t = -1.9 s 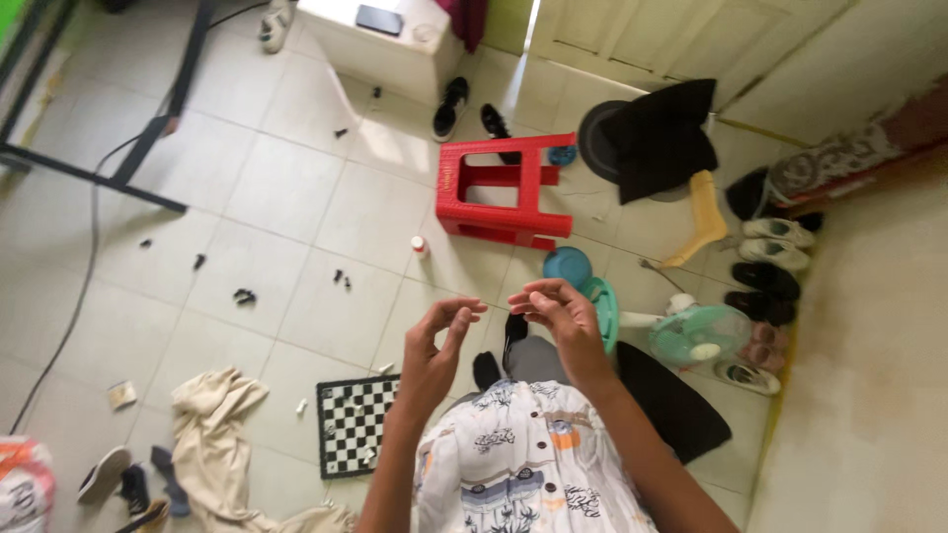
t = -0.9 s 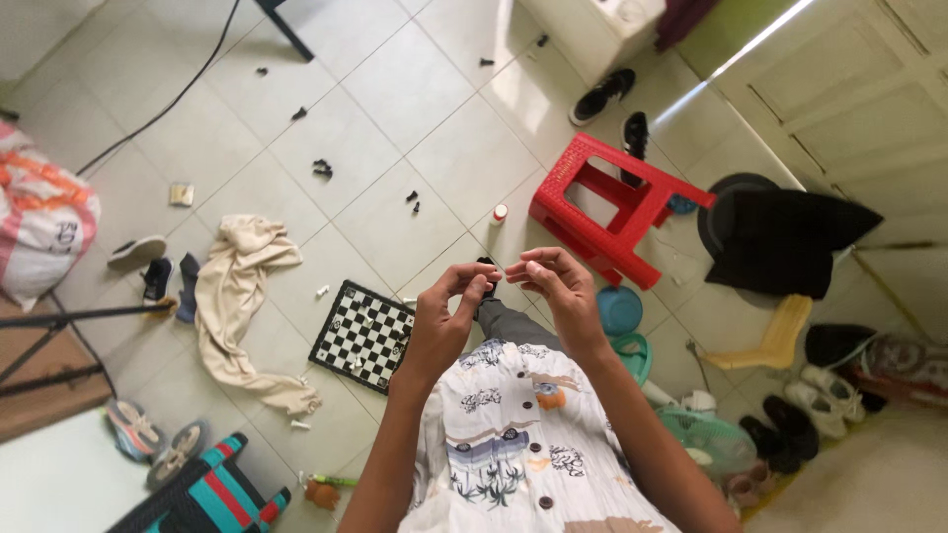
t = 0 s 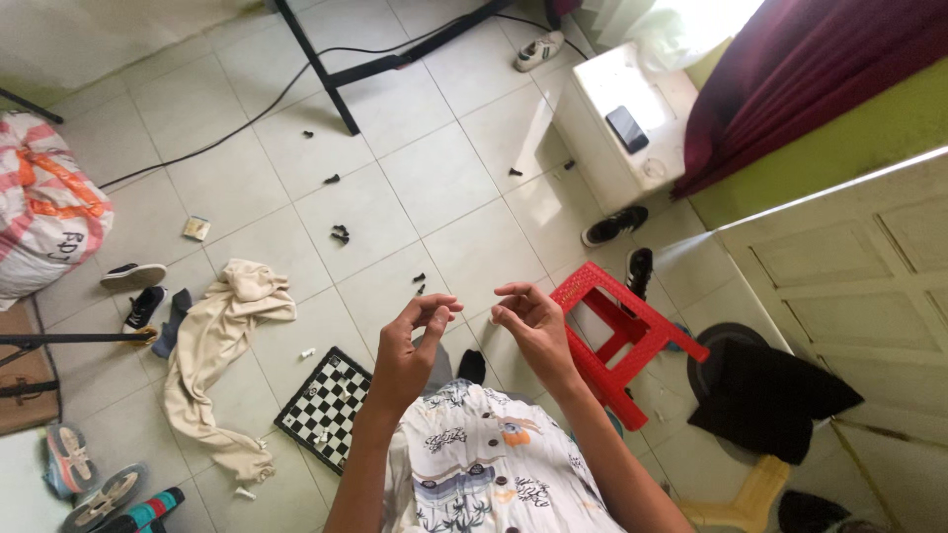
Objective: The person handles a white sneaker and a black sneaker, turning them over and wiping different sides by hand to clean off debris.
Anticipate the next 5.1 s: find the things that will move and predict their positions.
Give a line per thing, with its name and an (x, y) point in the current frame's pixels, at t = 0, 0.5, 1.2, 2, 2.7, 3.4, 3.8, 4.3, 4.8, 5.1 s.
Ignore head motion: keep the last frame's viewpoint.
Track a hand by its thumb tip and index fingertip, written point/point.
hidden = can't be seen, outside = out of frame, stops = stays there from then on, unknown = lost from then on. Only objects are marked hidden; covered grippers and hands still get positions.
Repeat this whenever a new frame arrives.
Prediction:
left hand: (445, 310)/(454, 301) (420, 197)/(431, 196) (439, 45)/(450, 51) outside outside outside outside outside outside outside
right hand: (495, 310)/(497, 294) (490, 217)/(486, 202) (512, 91)/(503, 74) outside outside outside outside outside outside outside

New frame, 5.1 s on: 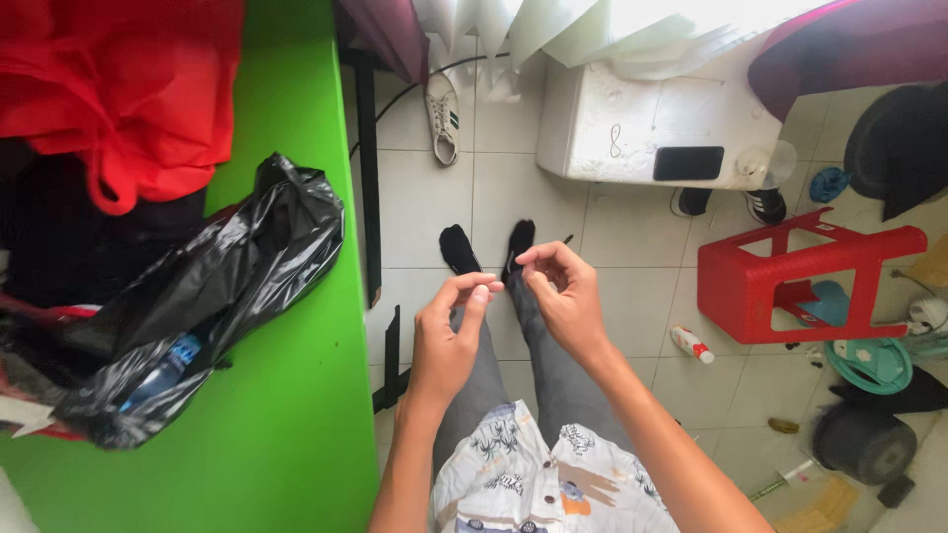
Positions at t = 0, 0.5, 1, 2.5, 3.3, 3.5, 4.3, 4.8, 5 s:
white sneaker with green stripes: (443, 117) (443, 117) (443, 117) (443, 117) (432, 197) (430, 197) (445, 202) (470, 205) (479, 209)
left hand: (483, 290)/(490, 280) (475, 259)/(481, 254) (461, 250)/(466, 248) (442, 240)/(443, 237) (449, 233)/(414, 216) (447, 230)/(414, 216) (448, 239)/(431, 223) (475, 237)/(454, 220) (480, 238)/(462, 220)
right hand: (530, 271)/(523, 263) (507, 265)/(508, 262) (489, 242)/(489, 239) (461, 233)/(459, 230) (438, 226)/(442, 212) (434, 227)/(440, 212) (445, 229)/(453, 228) (475, 227)/(479, 227) (479, 229)/(485, 228)

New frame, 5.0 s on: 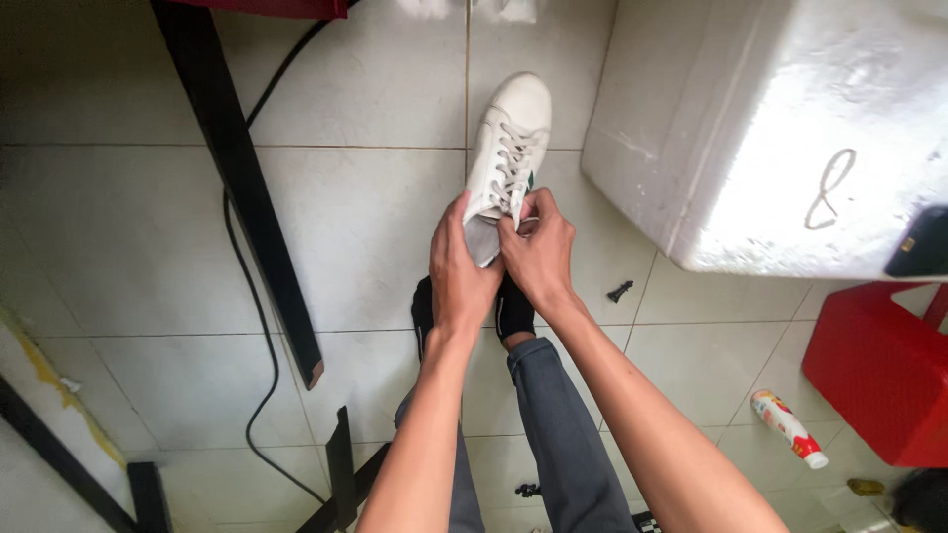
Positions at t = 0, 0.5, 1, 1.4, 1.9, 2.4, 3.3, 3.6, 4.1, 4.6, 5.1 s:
white sneaker with green stripes: (507, 163) (530, 167) (608, 142) (692, 81) outside hidden hidden hidden hidden hidden hidden
left hand: (505, 241)/(463, 190) (519, 254)/(492, 190) (596, 249)/(599, 119) (871, 200)/outside unknown
right hand: (507, 217)/(523, 216) (522, 207)/(543, 219) (663, 151)/(666, 160) (946, 29)/outside unknown

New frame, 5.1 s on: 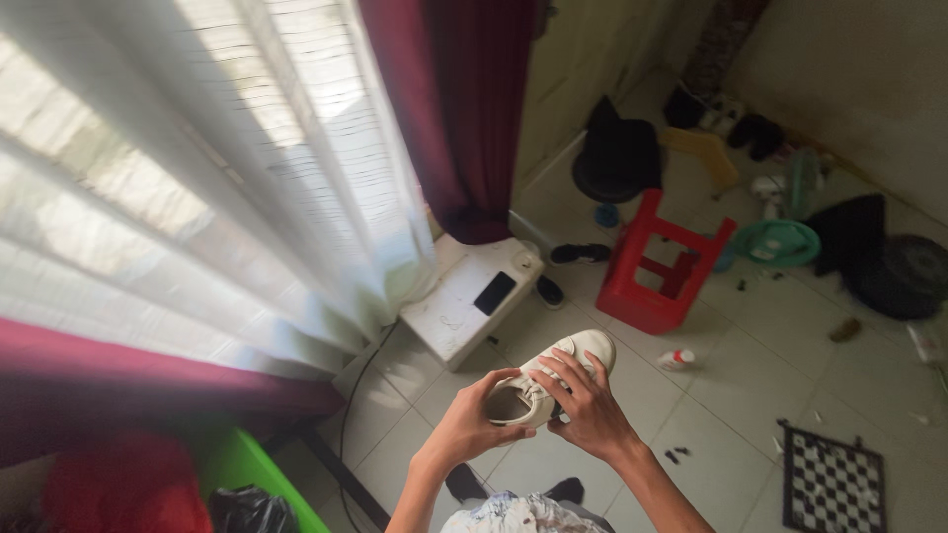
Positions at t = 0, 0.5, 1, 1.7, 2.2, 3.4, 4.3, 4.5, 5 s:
white sneaker with green stripes: (550, 379) (644, 400) (721, 441) (799, 492) (841, 495) outside outside outside outside
left hand: (534, 436)/(520, 372) (641, 452)/(617, 388) (691, 493)/(687, 411) outside/(775, 453) (810, 528)/(805, 453) (943, 471)/outside outside outside outside
right hand: (553, 427)/(530, 373) (628, 443)/(623, 389) (684, 480)/(691, 430) (738, 524)/(765, 479) (786, 531)/(875, 498) outside outside outside outside

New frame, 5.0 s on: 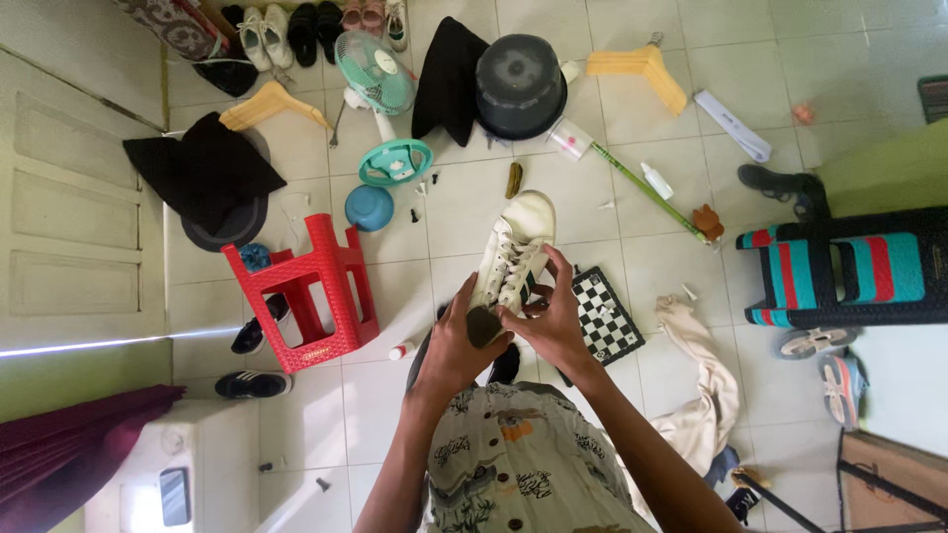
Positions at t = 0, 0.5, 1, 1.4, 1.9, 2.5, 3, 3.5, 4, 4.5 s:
white sneaker with green stripes: (512, 262) (515, 206) (495, 151) (473, 98) (449, 29) outside outside outside outside outside
left hand: (508, 336)/(470, 270) (491, 239)/(481, 217) (479, 176)/(462, 167) (459, 125)/(442, 108) (430, 75)/(416, 49) (426, 16)/outside outside outside outside outside
right hand: (498, 312)/(545, 250) (507, 257)/(550, 189) (486, 196)/(526, 137) (466, 139)/(509, 85) (444, 73)/(480, 13) (438, 2)/outside outside outside outside outside

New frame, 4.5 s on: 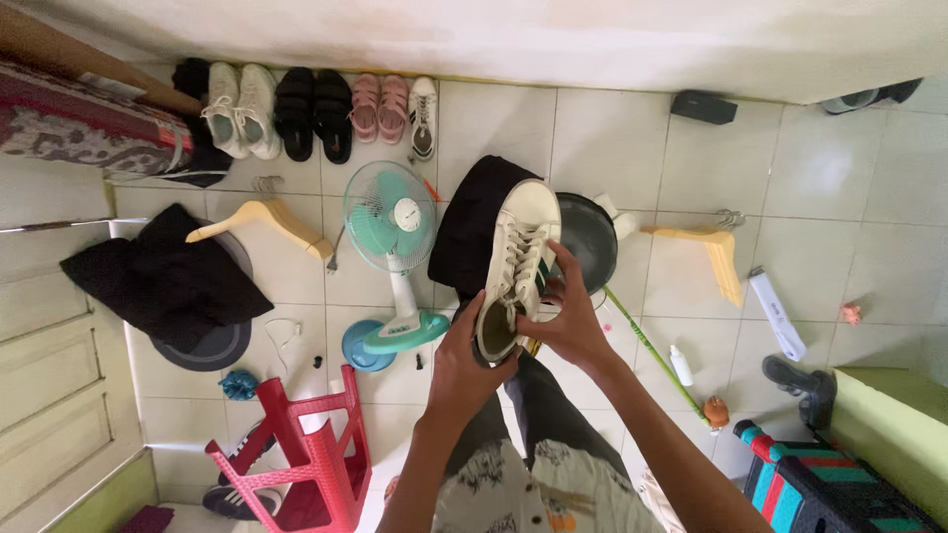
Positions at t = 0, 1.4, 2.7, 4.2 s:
white sneaker with green stripes: (518, 264) (452, 184) (464, 164) (462, 147)
left hand: (517, 356)/(479, 290) (465, 242)/(437, 210) (465, 206)/(449, 188) (468, 213)/(448, 195)
right hand: (515, 322)/(549, 241) (472, 220)/(476, 200) (478, 188)/(479, 173) (475, 185)/(479, 174)

